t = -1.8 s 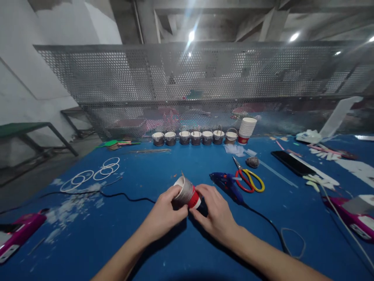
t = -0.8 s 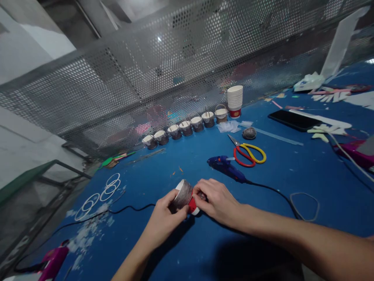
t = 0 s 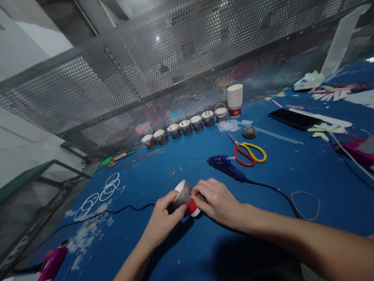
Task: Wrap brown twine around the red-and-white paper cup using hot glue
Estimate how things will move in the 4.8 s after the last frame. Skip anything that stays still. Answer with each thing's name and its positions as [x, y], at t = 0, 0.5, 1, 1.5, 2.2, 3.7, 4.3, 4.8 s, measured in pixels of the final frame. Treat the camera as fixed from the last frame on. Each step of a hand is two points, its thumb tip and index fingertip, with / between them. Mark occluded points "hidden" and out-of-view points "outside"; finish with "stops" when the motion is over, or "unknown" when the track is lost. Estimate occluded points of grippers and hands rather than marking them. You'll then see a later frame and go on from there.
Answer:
red-and-white paper cup wrapped in twine: [186, 197] [187, 193] [183, 187] [187, 192] [179, 186] [185, 185] stops
blue hot glue gun: [227, 165] [227, 165] [227, 165] [227, 165] [227, 165] [216, 199] [215, 205] [217, 199]
strand of brown twine: [304, 203] [307, 203] [305, 202] [307, 204] [280, 224] [203, 225] stops
left hand: [185, 205]/[186, 209] [179, 199]/[185, 204] [185, 198]/[184, 200] [187, 199]/[187, 203] [177, 193]/[177, 192] [185, 194]/[187, 192] stops
right hand: [194, 194]/[195, 199] [193, 193]/[193, 199] [193, 195]/[191, 195] [195, 191]/[194, 192] [191, 265]/[200, 266] [212, 204]/[218, 205] [219, 208]/[221, 209] [216, 203]/[220, 205]

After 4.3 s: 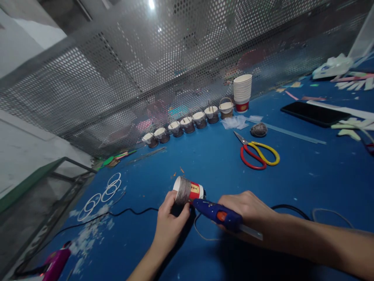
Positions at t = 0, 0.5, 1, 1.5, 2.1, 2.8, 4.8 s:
red-and-white paper cup wrapped in twine: [188, 190] [187, 192] [187, 194] [187, 194] [188, 193] [187, 199] [187, 194]
blue hot glue gun: [219, 214] [221, 208] [223, 207] [223, 212] [221, 217] [226, 199] [226, 166]
left hand: [187, 202]/[189, 199] [186, 204]/[188, 201] [185, 206]/[187, 203] [184, 206]/[188, 205] [186, 205]/[188, 206] [184, 210]/[189, 207] [185, 202]/[185, 195]
right hand: [224, 220]/[226, 221] [221, 215]/[226, 216] [218, 213]/[227, 215] [220, 219]/[230, 220] [225, 226]/[229, 226] [220, 210]/[237, 214] [219, 173]/[225, 176]

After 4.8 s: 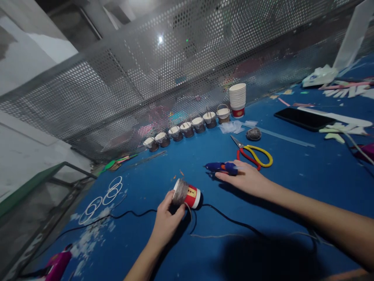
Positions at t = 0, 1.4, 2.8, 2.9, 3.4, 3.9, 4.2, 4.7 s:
red-and-white paper cup wrapped in twine: [186, 194] [185, 198] [192, 209] [192, 209] [192, 209] [192, 209] [193, 212] [199, 211]
blue hot glue gun: [223, 168] [228, 173] stops
strand of brown twine: [228, 235] [321, 219] [322, 218] stops
left hand: [184, 202]/[185, 196] [185, 209]/[186, 214] [189, 216]/[191, 218] [190, 216]/[191, 218] [187, 218]/[188, 215] [185, 220]/[185, 216] [174, 211]/[181, 224] [189, 209]/[194, 213]
right hand: [216, 174]/[222, 177] [196, 217]/[199, 220] [201, 207]/[201, 209] [201, 206]/[201, 209] [200, 205]/[200, 208] [200, 205]/[200, 206] [199, 205]/[200, 207] [201, 201]/[202, 206]

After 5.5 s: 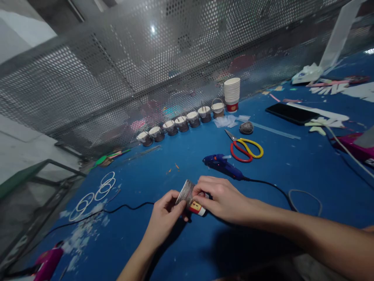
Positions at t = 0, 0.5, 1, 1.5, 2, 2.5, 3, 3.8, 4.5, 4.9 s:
red-and-white paper cup wrapped in twine: [190, 200] [190, 199] [188, 196] [187, 197] [187, 197] [177, 186] [178, 185] [180, 187] [184, 187] [184, 188]
blue hot glue gun: [222, 165] [222, 165] [222, 165] [222, 165] [222, 165] [222, 165] [220, 164] [214, 192] [213, 201] [215, 200]
strand of brown twine: [304, 201] [304, 200] [304, 201] [304, 201] [304, 201] [249, 203] [198, 204] stops
left hand: [187, 201]/[187, 205] [188, 206]/[185, 206] [187, 205]/[184, 210] [188, 205]/[185, 213] [186, 209]/[186, 211] [178, 197]/[178, 193] [178, 196]/[179, 190] [181, 195]/[184, 188] [184, 196]/[187, 191] [183, 197]/[188, 193]

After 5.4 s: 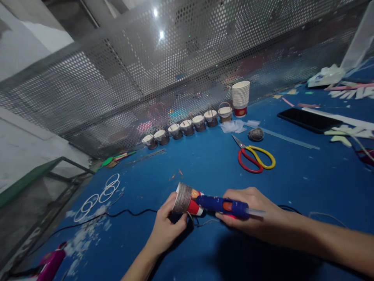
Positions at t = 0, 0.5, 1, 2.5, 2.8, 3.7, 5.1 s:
red-and-white paper cup wrapped in twine: [187, 200] [188, 203] [189, 202] [179, 204] [183, 213] [189, 218] [194, 223]
blue hot glue gun: [223, 205] [225, 198] [226, 173] [219, 186] stops
strand of brown twine: [206, 223] [206, 223] [206, 223] [336, 263] [327, 259] [328, 254] [325, 256]
left hand: [186, 212]/[192, 206] [185, 215]/[192, 211] [185, 214]/[190, 206] [182, 214]/[182, 215] [185, 217]/[185, 220] [181, 213]/[189, 220] [186, 226]/[189, 228]
right hand: [220, 215]/[229, 216] [218, 211]/[233, 213] [219, 180]/[223, 189] [190, 210]/[189, 216] [188, 208]/[190, 210] [195, 208]/[195, 212] [197, 209]/[195, 212]

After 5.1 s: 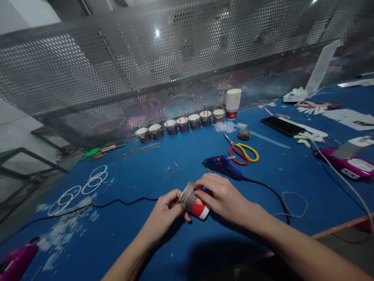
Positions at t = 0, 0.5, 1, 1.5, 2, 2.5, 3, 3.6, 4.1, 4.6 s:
red-and-white paper cup wrapped in twine: [193, 202] [192, 202] [189, 198] [173, 180] [174, 182] [174, 184] [170, 183] [165, 186] [163, 183] [161, 180]
strand of brown twine: [293, 209] [291, 211] [293, 211] [219, 210] [219, 210] [219, 210] [219, 210] hidden hidden hidden
small scrap of clear tape: hidden hidden hidden hidden hidden [186, 188] [215, 131] [41, 177] hidden hidden
left hand: [185, 206]/[188, 207] [191, 204]/[191, 203] [189, 203]/[183, 206] [172, 188]/[171, 187] [168, 185]/[170, 187] [176, 189]/[173, 188] [171, 186]/[166, 188] [148, 176]/[156, 175] unknown
right hand: [197, 189]/[195, 193] [197, 190]/[195, 193] [196, 191]/[195, 193] [205, 180]/[204, 171] [204, 177]/[202, 175] [186, 189]/[183, 187] [218, 130]/[217, 134] [48, 171]/[60, 172] [21, 255]/[18, 246] outside

